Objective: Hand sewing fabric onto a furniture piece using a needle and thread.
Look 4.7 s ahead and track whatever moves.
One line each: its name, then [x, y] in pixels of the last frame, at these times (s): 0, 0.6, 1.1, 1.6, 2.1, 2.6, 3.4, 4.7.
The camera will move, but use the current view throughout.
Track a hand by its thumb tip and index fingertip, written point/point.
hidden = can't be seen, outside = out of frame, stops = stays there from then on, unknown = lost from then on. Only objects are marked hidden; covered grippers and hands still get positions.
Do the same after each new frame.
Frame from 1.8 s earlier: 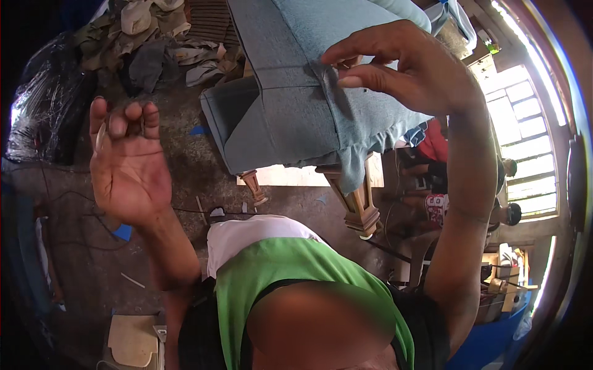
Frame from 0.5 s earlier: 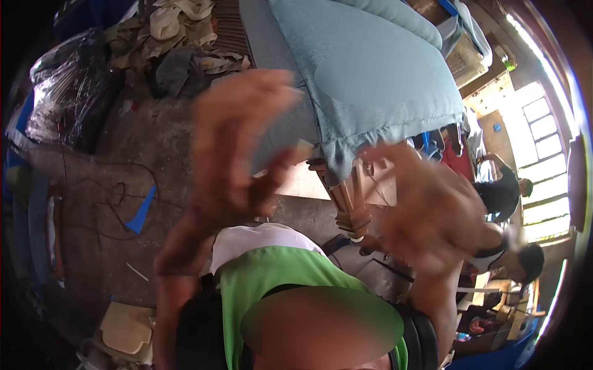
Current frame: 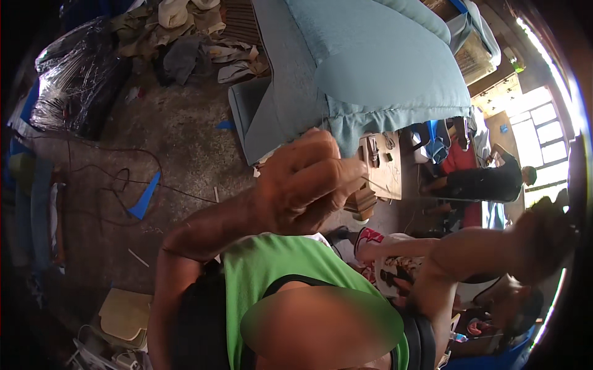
curved sewing needle: hidden [319, 65] [320, 66] [321, 72] [322, 80] [323, 87] hidden hidden
dark sewing thread: hidden [307, 158] [296, 151] [293, 139] [271, 95] [273, 82] [294, 77] hidden
left hand: [355, 189]/[366, 182] [299, 187]/[306, 173] [295, 187]/[300, 171] [256, 148]/[262, 130] [218, 114]/[228, 100] [176, 113]/[186, 80] [107, 144]/[116, 87] [350, 186]/[364, 179]
right hand: [532, 248]/[527, 216] [325, 54]/[330, 47] [323, 55]/[332, 49] [322, 72]/[329, 74] [332, 59]/[327, 51] [323, 60]/[323, 55] [319, 102]/[324, 97] [496, 160]/[490, 141]

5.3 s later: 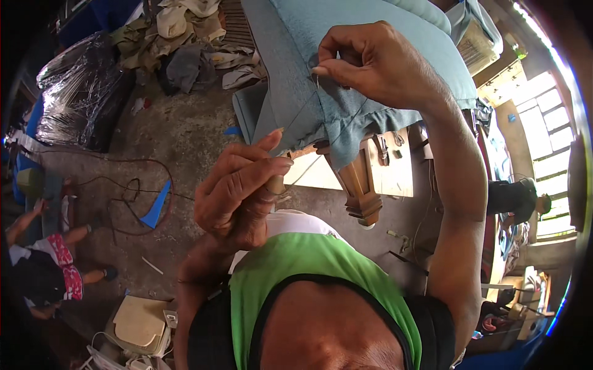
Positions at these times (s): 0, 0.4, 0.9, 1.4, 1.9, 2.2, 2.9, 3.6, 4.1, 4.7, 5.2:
curved sewing needle: [317, 80] [317, 81] [319, 82] [321, 83] [323, 84] [326, 80] hidden hidden hidden hidden [332, 99]
dark sewing thread: [302, 173] [291, 110] [275, 99] [270, 115] [272, 98] [280, 95] [281, 91] [267, 95] [266, 100] [409, 185] [319, 183]
left hand: [286, 177]/[288, 160] [222, 147]/[235, 128] [178, 78]/[199, 59] [178, 99]/[199, 75] [180, 96]/[202, 72] [181, 86]/[206, 66] [122, 113]/[130, 74] [135, 122]/[142, 94] [209, 106]/[209, 78] [368, 187]/[375, 178] [302, 202]/[303, 189]
right hand: [320, 71]/[330, 64] [321, 70]/[330, 66] [323, 71]/[333, 69] [320, 79]/[335, 78] [347, 93]/[339, 73] [351, 82]/[343, 67] [323, 88]/[320, 76] [342, 116]/[343, 108] [450, 221]/[445, 220] [535, 220]/[542, 203] [340, 85]/[347, 80]

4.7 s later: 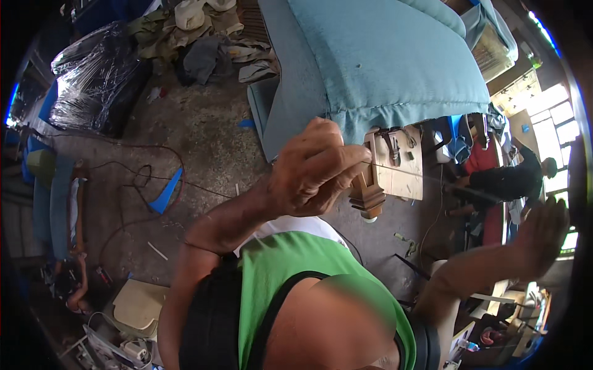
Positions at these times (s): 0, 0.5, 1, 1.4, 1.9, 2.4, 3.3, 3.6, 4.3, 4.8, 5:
dark sewing thread: [408, 172] [316, 158] [320, 158] [318, 160] [313, 155] [293, 151] [284, 87] [291, 83] [352, 123] [391, 197] [402, 221]
left hand: [365, 169]/[371, 159] [299, 175]/[299, 159] [300, 177]/[299, 158] [296, 172]/[296, 154] [290, 169]/[292, 152] [259, 151]/[263, 135] [144, 148]/[147, 95] [139, 138]/[145, 87] [286, 111]/[280, 73] [345, 157]/[354, 146] [353, 185]/[360, 180]
right hand: [538, 221]/[546, 203] [341, 72]/[348, 68] [332, 70]/[342, 66] [333, 70]/[342, 66] [330, 70]/[341, 71] [359, 86]/[346, 68] [340, 91]/[336, 80] [338, 121]/[331, 106] [498, 267]/[481, 264] [461, 295]/[446, 295] [483, 267]/[475, 267]

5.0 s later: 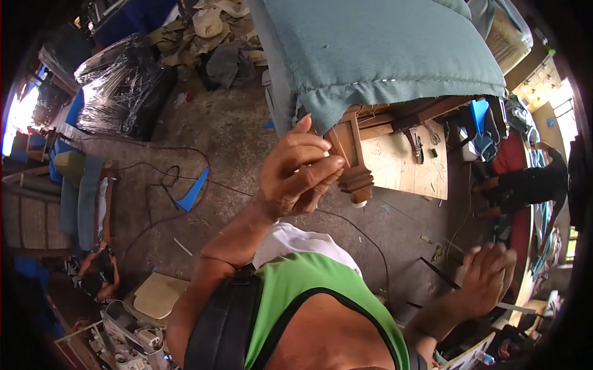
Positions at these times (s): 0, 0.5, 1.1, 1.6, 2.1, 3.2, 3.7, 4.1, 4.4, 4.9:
dark sewing thread: [394, 208] [285, 131] [282, 144] [281, 140] [280, 140] [258, 105] [259, 106] [258, 106] [266, 116] [271, 129]
left hand: [337, 169]/[340, 162] [269, 146]/[266, 135] [251, 135]/[251, 124] [248, 132]/[249, 120] [247, 131]/[247, 117] [206, 97]/[225, 79] [207, 95]/[225, 84] [205, 95]/[226, 79] [214, 109]/[231, 92] [231, 122]/[246, 116]
right hand: [498, 267]/[489, 267] [337, 69]/[334, 58] [339, 110]/[326, 99] [337, 109]/[325, 96] [338, 108]/[324, 97] [326, 106]/[321, 98] [325, 108]/[321, 100] [323, 106]/[320, 99] [329, 118]/[310, 96] [332, 103]/[328, 97]

